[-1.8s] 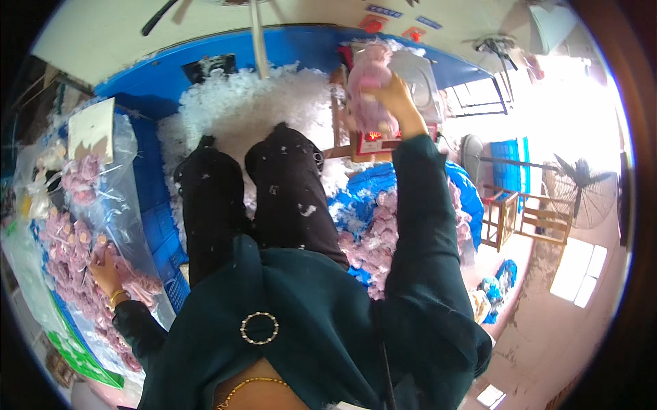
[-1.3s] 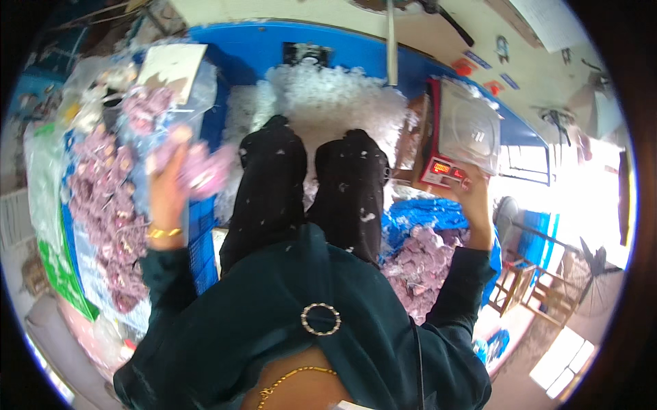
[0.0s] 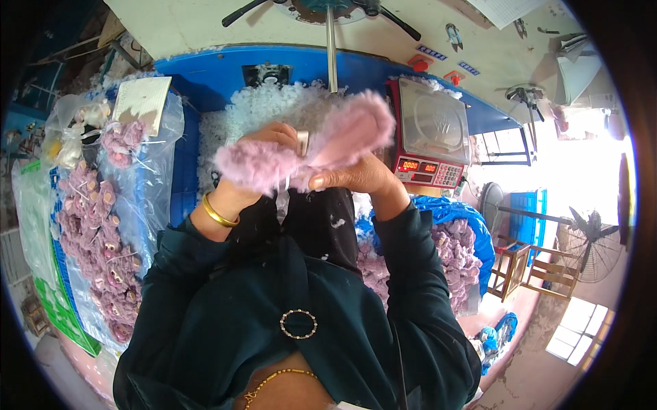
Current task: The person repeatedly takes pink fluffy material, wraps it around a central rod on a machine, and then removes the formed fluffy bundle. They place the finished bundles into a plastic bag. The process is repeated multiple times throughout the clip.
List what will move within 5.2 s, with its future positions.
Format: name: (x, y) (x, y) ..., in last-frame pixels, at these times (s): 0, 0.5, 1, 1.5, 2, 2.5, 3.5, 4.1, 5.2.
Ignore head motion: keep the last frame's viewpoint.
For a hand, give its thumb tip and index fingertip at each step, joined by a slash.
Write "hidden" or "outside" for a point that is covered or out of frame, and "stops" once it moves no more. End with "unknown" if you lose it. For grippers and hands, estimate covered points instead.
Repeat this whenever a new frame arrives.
pink plush bunny: (304, 162) (307, 163) (311, 171) (303, 104) (325, 77) (342, 71) (335, 86) (314, 110) (320, 79)
left hand: (295, 167)/(297, 153) (299, 176)/(301, 151) (301, 158)/(305, 153) (315, 84)/(319, 70) (311, 56)/(322, 62) (327, 97)/(322, 90) (341, 118)/(318, 81) (308, 105)/(315, 95) (321, 124)/(313, 102)
right hand: (312, 179)/(308, 155) (311, 185)/(306, 161) (323, 176)/(310, 164) (344, 97)/(350, 74) (335, 35)/(345, 30) (333, 48)/(344, 42) (339, 40)/(345, 43) (313, 125)/(313, 122) (321, 54)/(338, 61)

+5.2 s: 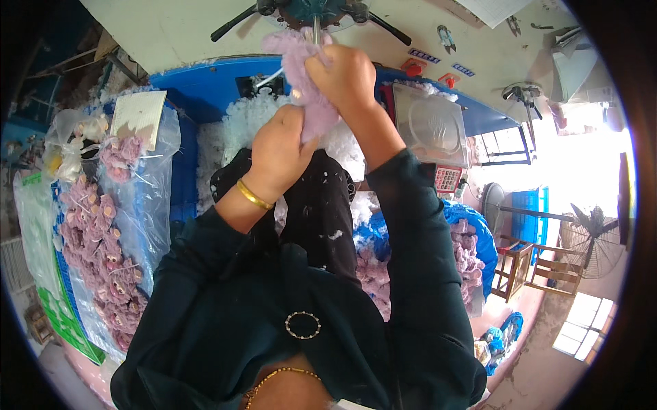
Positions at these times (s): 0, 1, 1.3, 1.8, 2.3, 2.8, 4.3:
pink plush bunny: (310, 90) (299, 70) (304, 111) (300, 87) (300, 73) (323, 112) (317, 102)
left hand: (313, 136)/(303, 114) (310, 85)/(316, 82) (302, 126)/(310, 110) (323, 132)/(320, 112) (316, 109)/(322, 85) (295, 88)/(332, 99) (314, 117)/(296, 94)
right hand: (310, 65)/(327, 71) (303, 39)/(320, 52) (313, 82)/(329, 90) (314, 84)/(329, 90) (311, 51)/(325, 63) (330, 93)/(340, 102) (308, 106)/(327, 80)

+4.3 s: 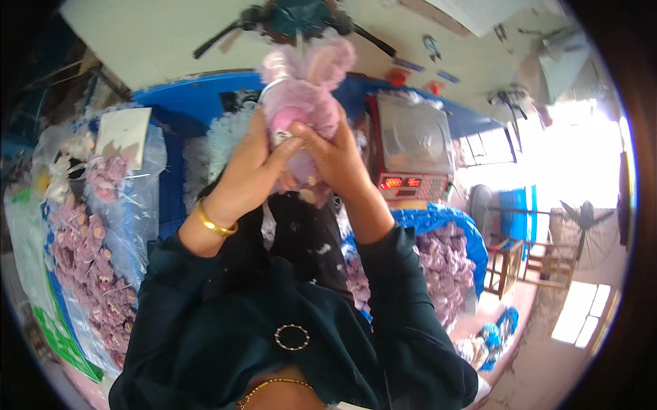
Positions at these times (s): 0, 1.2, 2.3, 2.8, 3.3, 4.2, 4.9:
pink plush bunny: (301, 121) (418, 144) hidden hidden hidden hidden hidden
pink plush bunny: hidden (74, 256) (269, 227) (294, 206) (278, 101) (311, 103) (294, 141)
left hand: (298, 138)/(280, 113) (74, 270)/(67, 267) (262, 190)/(273, 188) (265, 184)/(288, 178) (283, 101)/(285, 87) (308, 128)/(296, 112) (269, 125)/(281, 117)
right hand: (293, 127)/(311, 97) (425, 121)/(426, 124) (284, 217)/(276, 199) (305, 214)/(298, 184) (304, 107)/(314, 94) (312, 72)/(322, 60) (332, 118)/(315, 114)

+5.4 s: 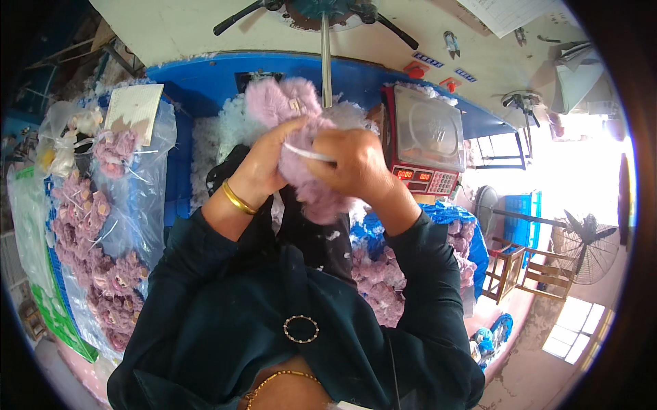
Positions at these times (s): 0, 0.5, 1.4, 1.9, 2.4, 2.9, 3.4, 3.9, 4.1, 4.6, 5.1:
pink plush bunny: (304, 152) (320, 80) (301, 99) (313, 107) (316, 72) (304, 113) (315, 120) (300, 86) (316, 90) (328, 67) (354, 139)
left hand: (304, 118)/(323, 117) (334, 127)/(311, 110) (313, 124)/(316, 116) (297, 112)/(321, 97) (329, 112)/(329, 99) (311, 123)/(315, 101) (287, 93)/(315, 101) (315, 106)/(313, 88) (334, 125)/(328, 91) (328, 71)/(315, 47) (269, 162)/(276, 143)
right hand: (309, 161)/(323, 157) (315, 45)/(328, 43) (313, 65)/(334, 75) (325, 75)/(335, 81) (325, 58)/(335, 62) (317, 76)/(329, 87) (322, 86)/(335, 99) (304, 135)/(325, 76) (322, 130)/(340, 70) (326, 64)/(325, 58) (366, 154)/(369, 122)

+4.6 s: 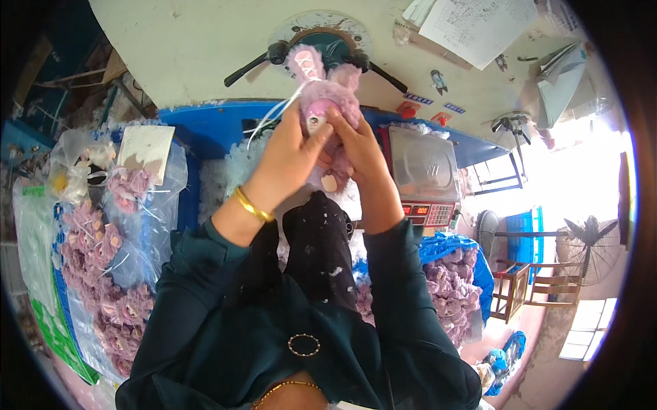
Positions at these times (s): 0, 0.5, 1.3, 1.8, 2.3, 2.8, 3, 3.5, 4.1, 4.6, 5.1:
pink plush bunny: (328, 118) (354, 182) (424, 170) (294, 229) hidden hidden hidden hidden hidden hidden hidden
pink plush bunny: hidden hidden hidden hidden (88, 256) (197, 219) (250, 221) (308, 213) (317, 198) (320, 148) (326, 153)
left hand: (329, 125)/(317, 101) (279, 207)/(285, 189) (261, 224)/(265, 220) (305, 240)/(309, 214) (112, 254)/(102, 248) (173, 204)/(180, 210) (243, 198)/(248, 204) (295, 217)/(301, 199) (310, 174)/(308, 170) (317, 126)/(324, 131) (317, 161)/(315, 148)
right hand: (327, 116)/(326, 109) (366, 196)/(367, 166) (457, 155)/(461, 166) (335, 249)/(322, 207) (454, 243)/(454, 232) (272, 225)/(247, 213) (264, 213)/(251, 209) (315, 223)/(304, 213) (336, 184)/(334, 170) (331, 119)/(343, 107) (329, 128)/(334, 120)

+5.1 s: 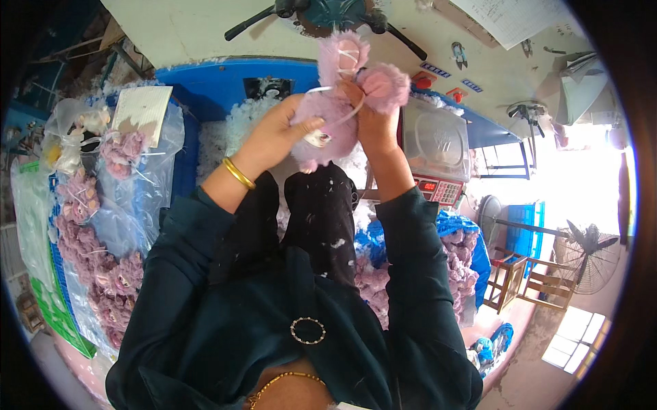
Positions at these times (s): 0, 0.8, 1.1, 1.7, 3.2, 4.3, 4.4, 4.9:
pink plush bunny: (332, 115) (338, 127) (327, 145) (329, 76) (315, 102) (318, 104) (318, 100) (333, 132)
left hand: (321, 122)/(320, 109) (323, 135)/(316, 114) (298, 120)/(315, 118) (318, 109)/(328, 107) (322, 125)/(333, 111) (326, 136)/(336, 112) (325, 131)/(336, 103) (297, 103)/(327, 109)
right hand: (337, 88)/(343, 79) (345, 102)/(339, 101) (344, 156)/(326, 147) (325, 58)/(342, 61) (325, 73)/(344, 86) (325, 82)/(336, 89) (327, 75)/(337, 83) (338, 98)/(351, 111)

